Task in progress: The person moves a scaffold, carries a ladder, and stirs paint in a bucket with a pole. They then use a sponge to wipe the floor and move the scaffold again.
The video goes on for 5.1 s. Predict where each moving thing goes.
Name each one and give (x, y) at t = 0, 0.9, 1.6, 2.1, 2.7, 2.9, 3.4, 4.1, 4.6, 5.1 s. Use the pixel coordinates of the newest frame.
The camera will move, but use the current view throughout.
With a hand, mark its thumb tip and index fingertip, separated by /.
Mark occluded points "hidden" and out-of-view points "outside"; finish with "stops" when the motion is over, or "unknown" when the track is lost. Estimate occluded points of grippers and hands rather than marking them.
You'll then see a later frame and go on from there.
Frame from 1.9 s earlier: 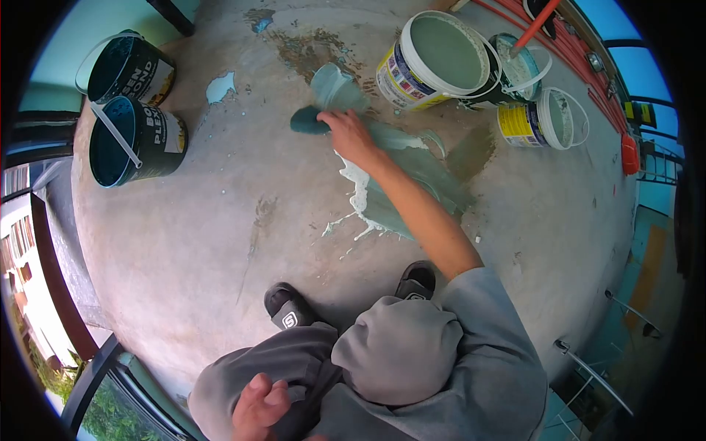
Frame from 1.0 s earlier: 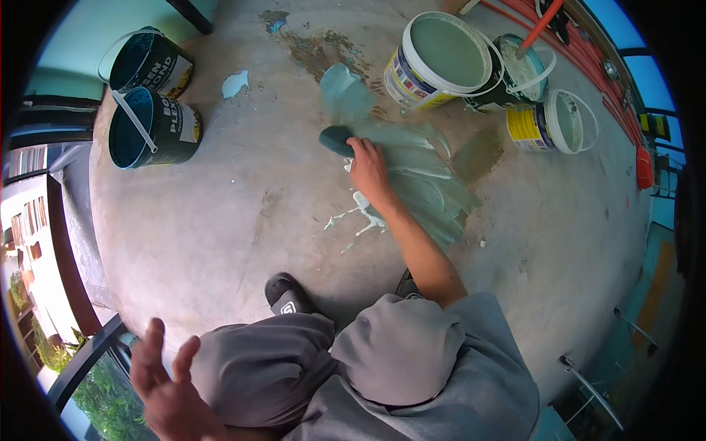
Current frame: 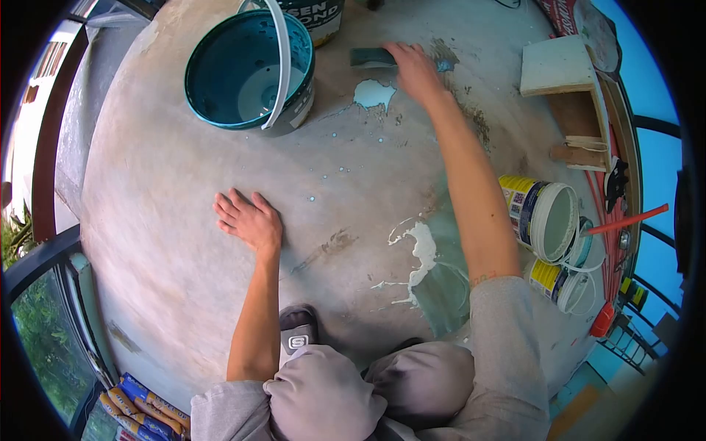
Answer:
teal sponge: (373, 57) (396, 166) (425, 292) (385, 243) (416, 286) (431, 285) (433, 281) (436, 284) (434, 285) (431, 288)
left hand: (255, 195)/(230, 190) (257, 195)/(232, 191) (261, 196)/(236, 192) (264, 199)/(238, 194) (409, 302)/(414, 288) (425, 296)/(432, 284) (426, 284)/(421, 276) (428, 288)/(421, 278) stops
right hand: (403, 64)/(385, 45) (425, 166)/(408, 157) (446, 289)/(436, 282) (410, 240)/(404, 237) (433, 283)/(426, 279) (445, 281)/(438, 275) (457, 282)/(449, 273) (456, 286)/(452, 279) (442, 292)/(442, 284) (438, 292)/(440, 285)

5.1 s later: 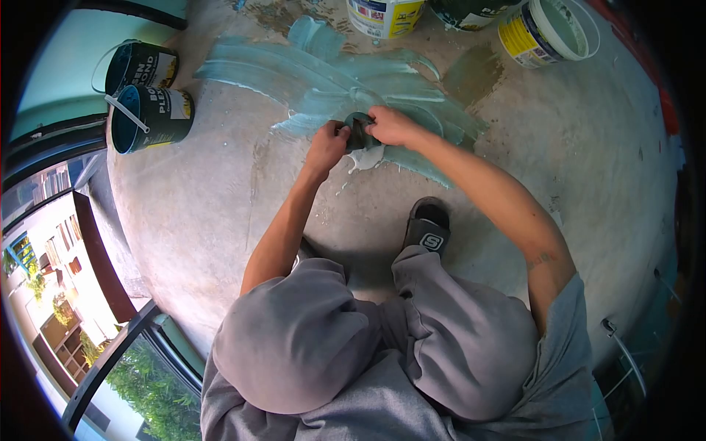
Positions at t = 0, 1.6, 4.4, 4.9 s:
left hand: (346, 126)/(346, 128) (330, 151)/(330, 155) unknown
right hand: (368, 127)/(371, 121) (363, 167)/(364, 164) unknown

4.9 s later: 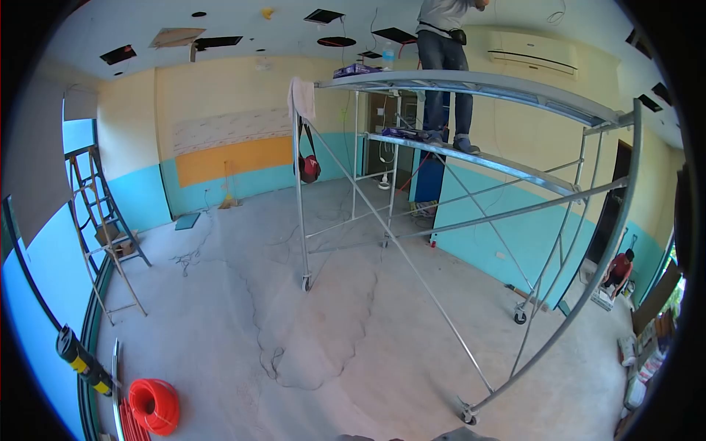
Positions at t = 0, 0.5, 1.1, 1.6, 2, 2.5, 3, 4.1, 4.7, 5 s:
metal rolling scaffold: (452, 209) (452, 209) (452, 209) (392, 245) (395, 237) hidden hidden (506, 284) (499, 287) (497, 283)

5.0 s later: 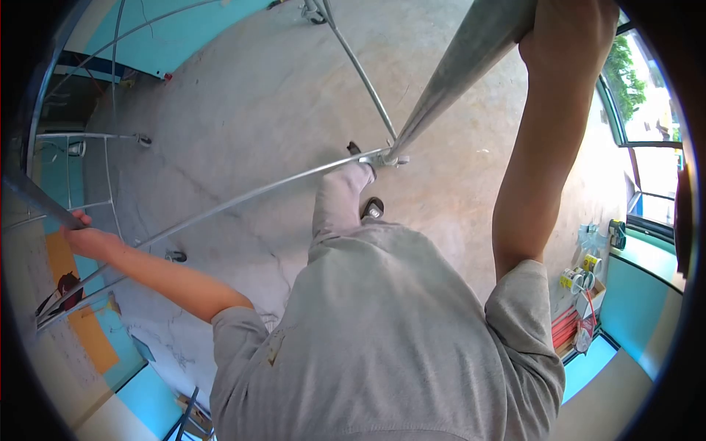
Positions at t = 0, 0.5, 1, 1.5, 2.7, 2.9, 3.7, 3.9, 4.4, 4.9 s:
metal rolling scaffold: (221, 176) (205, 190) (189, 203) (124, 235) (112, 166) (112, 166) (82, 299) (90, 291) (95, 285) (97, 280)
left hand: (66, 226)/(79, 214) (66, 232)/(79, 214) (65, 235)/(80, 215) (70, 227)/(81, 218) (152, 335)/(153, 333) (145, 343)/(146, 342) (47, 317)/(44, 318) stops

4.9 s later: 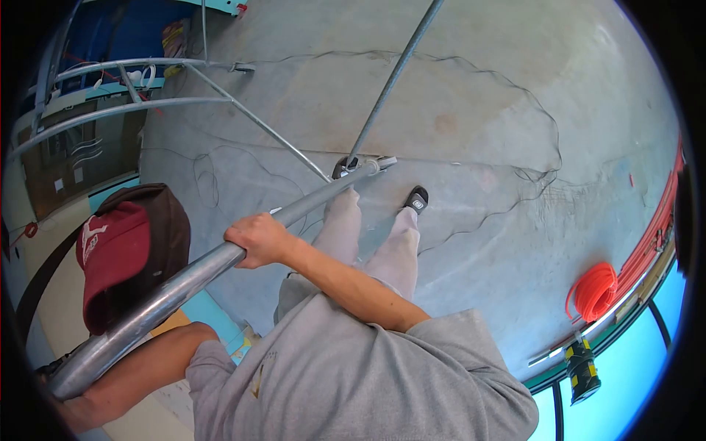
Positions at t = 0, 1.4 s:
metal rolling scaffold: (276, 141) (265, 201)

